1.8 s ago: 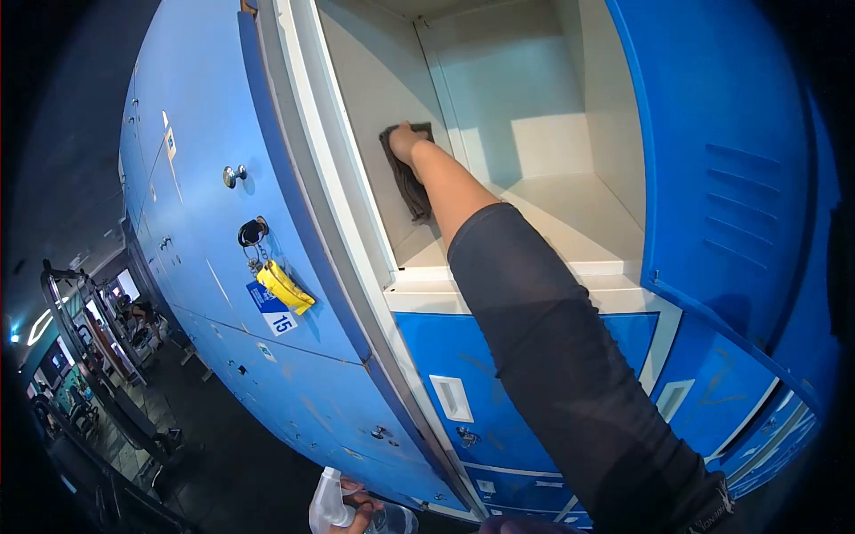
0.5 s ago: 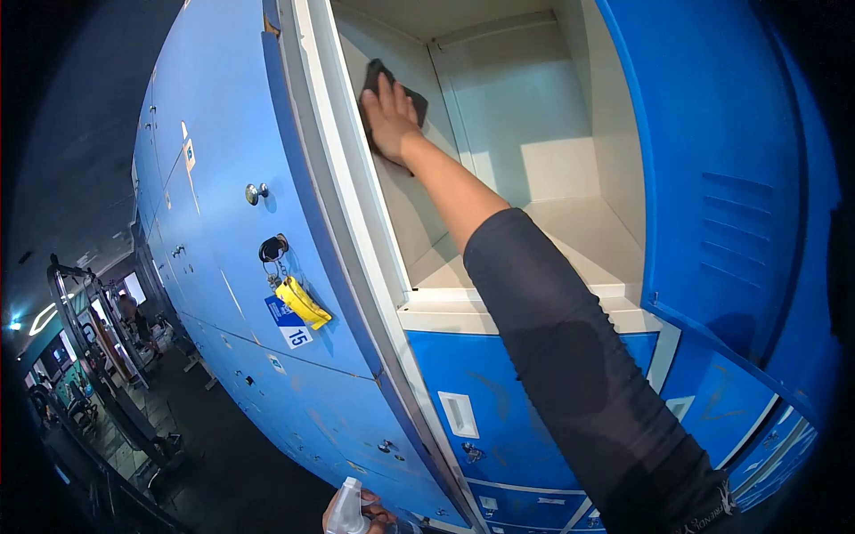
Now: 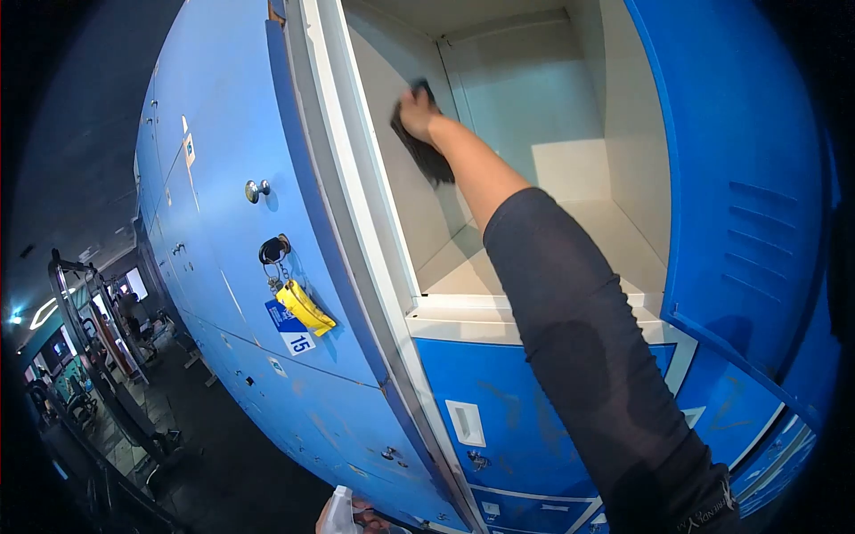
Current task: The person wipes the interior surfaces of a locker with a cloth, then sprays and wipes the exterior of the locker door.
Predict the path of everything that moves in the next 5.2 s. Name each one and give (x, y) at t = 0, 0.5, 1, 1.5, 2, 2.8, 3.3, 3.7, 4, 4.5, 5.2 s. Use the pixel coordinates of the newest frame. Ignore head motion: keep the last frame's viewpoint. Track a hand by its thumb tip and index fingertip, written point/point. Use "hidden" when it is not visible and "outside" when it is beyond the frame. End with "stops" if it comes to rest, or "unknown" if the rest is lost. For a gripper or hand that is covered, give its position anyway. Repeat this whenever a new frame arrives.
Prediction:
dark brown cloth: (423, 136) (425, 114) (399, 62) (451, 156) (409, 46) (375, 70) (450, 194) (396, 63) (424, 161) (398, 92) (438, 174)
clear spray bottle: (351, 518) (330, 499) (329, 489) (326, 479) (327, 479) (336, 500) (359, 518) (359, 526) (376, 533) outside (362, 529)
left hand: (378, 524)/(351, 493) (364, 511)/(341, 486) (364, 501)/(342, 477) (358, 491)/(337, 465) (359, 491)/(337, 466) (367, 509)/(341, 479) (377, 521)/(355, 494) (376, 528)/(351, 498) (389, 531)/(370, 504) outside/(359, 510) (378, 530)/(360, 504)
right hand: (400, 92)/(417, 90) (411, 72)/(419, 79) (381, 41)/(392, 33) (436, 120)/(436, 130) (380, 31)/(393, 13) (361, 20)/(357, 15) (434, 139)/(440, 133) (359, 68)/(369, 43) (406, 130)/(419, 115) (365, 112)/(374, 79) (420, 136)/(435, 138)

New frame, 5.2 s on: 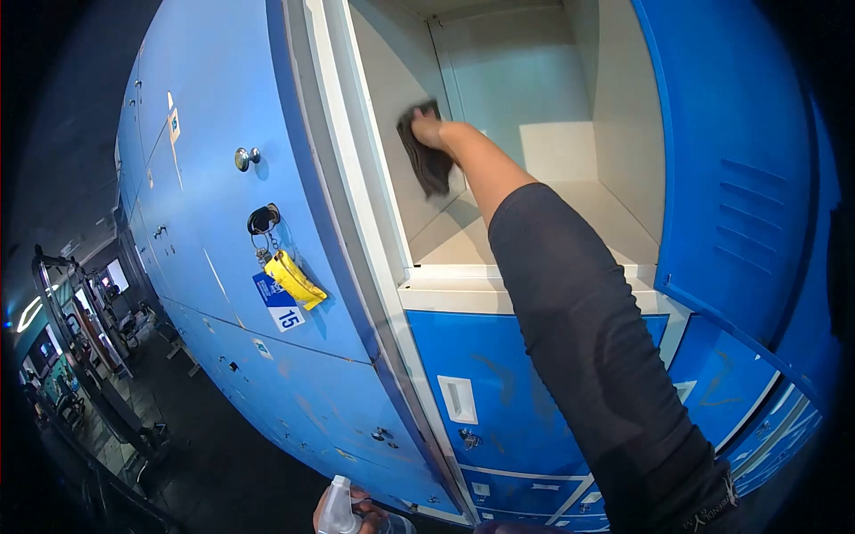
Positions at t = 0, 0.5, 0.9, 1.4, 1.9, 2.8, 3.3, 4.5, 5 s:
dark brown cloth: (426, 150) (398, 59) (434, 126) (405, 53) (436, 124) (418, 125) (408, 141) (423, 138) (394, 47)
clear spray bottle: (358, 514) (333, 483) (339, 474) (332, 457) (345, 462) (346, 497) (363, 514) (350, 508) (329, 481)
left hand: (374, 515)/(353, 488) (365, 494)/(345, 467) (364, 482)/(344, 455) (362, 471)/(345, 447) (372, 474)/(354, 444) (376, 509)/(356, 477) (379, 518)/(364, 490) (373, 518)/(351, 483) (362, 495)/(342, 469)
right hand: (410, 111)/(424, 114) (380, 46)/(384, 32) (415, 83)/(417, 89) (385, 21)/(393, 12) (414, 91)/(413, 107) (412, 79)/(407, 92) (367, 100)/(395, 80) (398, 84)/(413, 89) (373, 13)/(380, 7)

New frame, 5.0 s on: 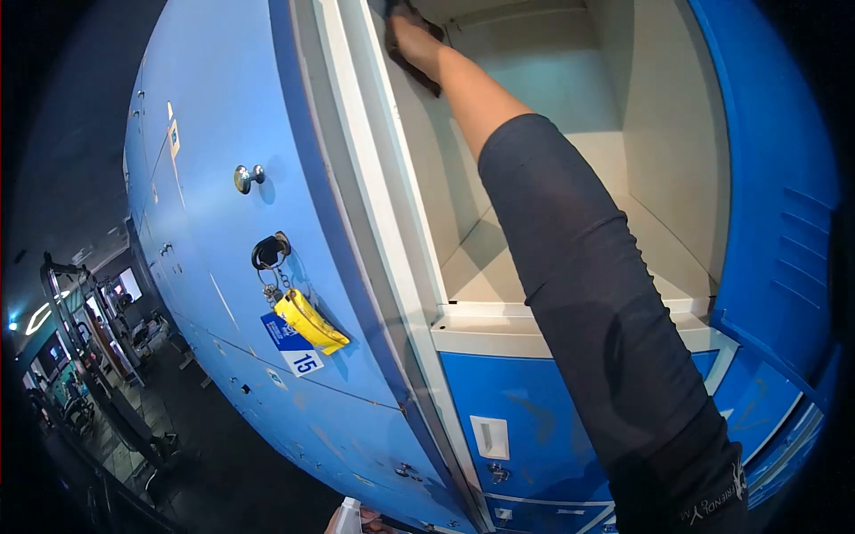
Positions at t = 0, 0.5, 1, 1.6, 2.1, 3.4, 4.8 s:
dark brown cloth: (413, 51) (451, 108) (436, 55) (471, 159) (428, 47) (455, 192) (413, 53)
clear spray bottle: (350, 519) (356, 511) (339, 498) (363, 512) outside outside (346, 532)
left hand: (385, 533)/(364, 508) (390, 523)/(367, 495) (375, 517)/(349, 491) (397, 523)/(372, 490) outside/(379, 515) outside outside/(348, 517)
right hand: (390, 13)/(395, 8) (421, 62)/(431, 88) (409, 17)/(417, 24) (450, 123)/(452, 147) (391, 24)/(418, 19) (435, 144)/(456, 143) (395, 17)/(413, 20)

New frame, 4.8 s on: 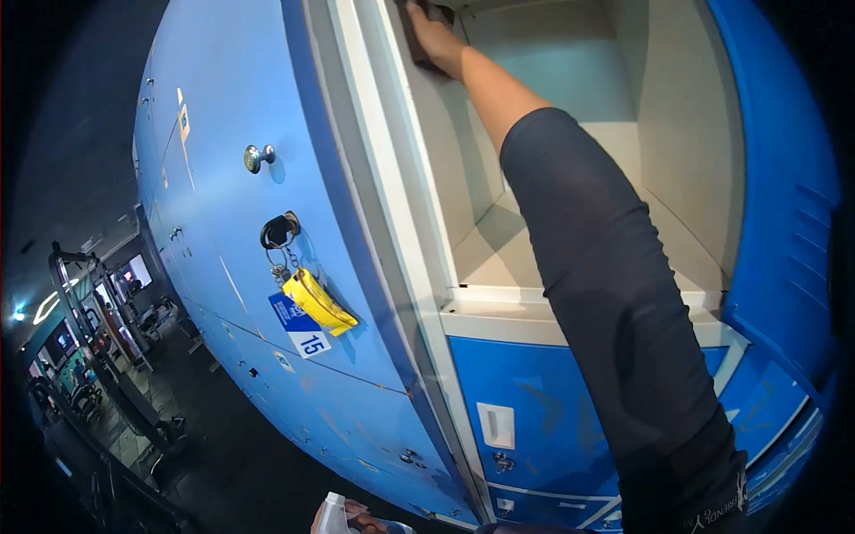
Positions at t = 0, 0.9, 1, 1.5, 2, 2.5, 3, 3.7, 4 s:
dark brown cloth: (426, 37) (472, 147) (469, 156) (571, 205) outside hidden outside (497, 20) outside
clear spray bottle: (347, 518) outside outside outside outside (581, 212) (517, 191) (365, 453) (367, 433)
left hand: (371, 527)/(350, 502) outside/(360, 519) outside/(366, 524) outside outside (605, 93)/(569, 76) (526, 78)/(510, 68) (373, 461)/(372, 425) (372, 445)/(372, 405)
right hand: (408, 1)/(425, 5) (457, 95)/(471, 127) (451, 101)/(465, 135) (620, 147)/(581, 152) outside unknown

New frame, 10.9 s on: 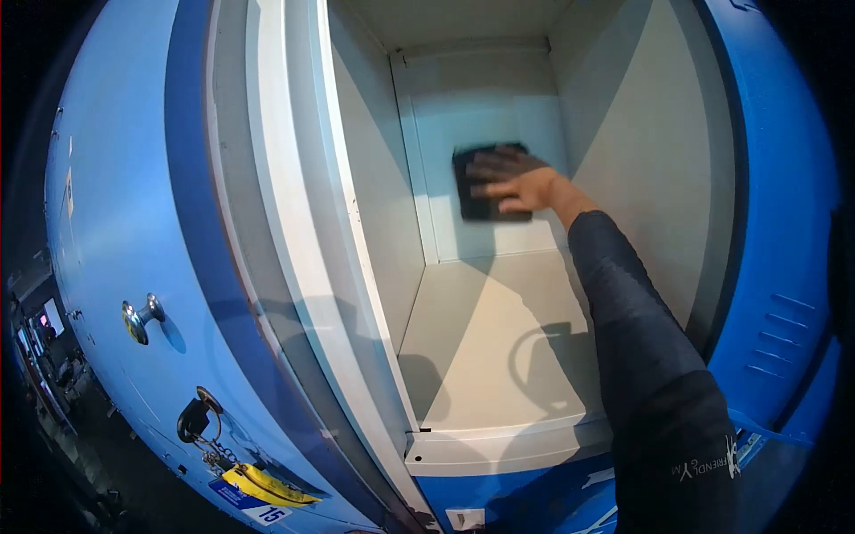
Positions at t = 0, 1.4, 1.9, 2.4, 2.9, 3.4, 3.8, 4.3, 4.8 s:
dark brown cloth: hidden hidden hidden hidden (442, 240) outside outside outside outside

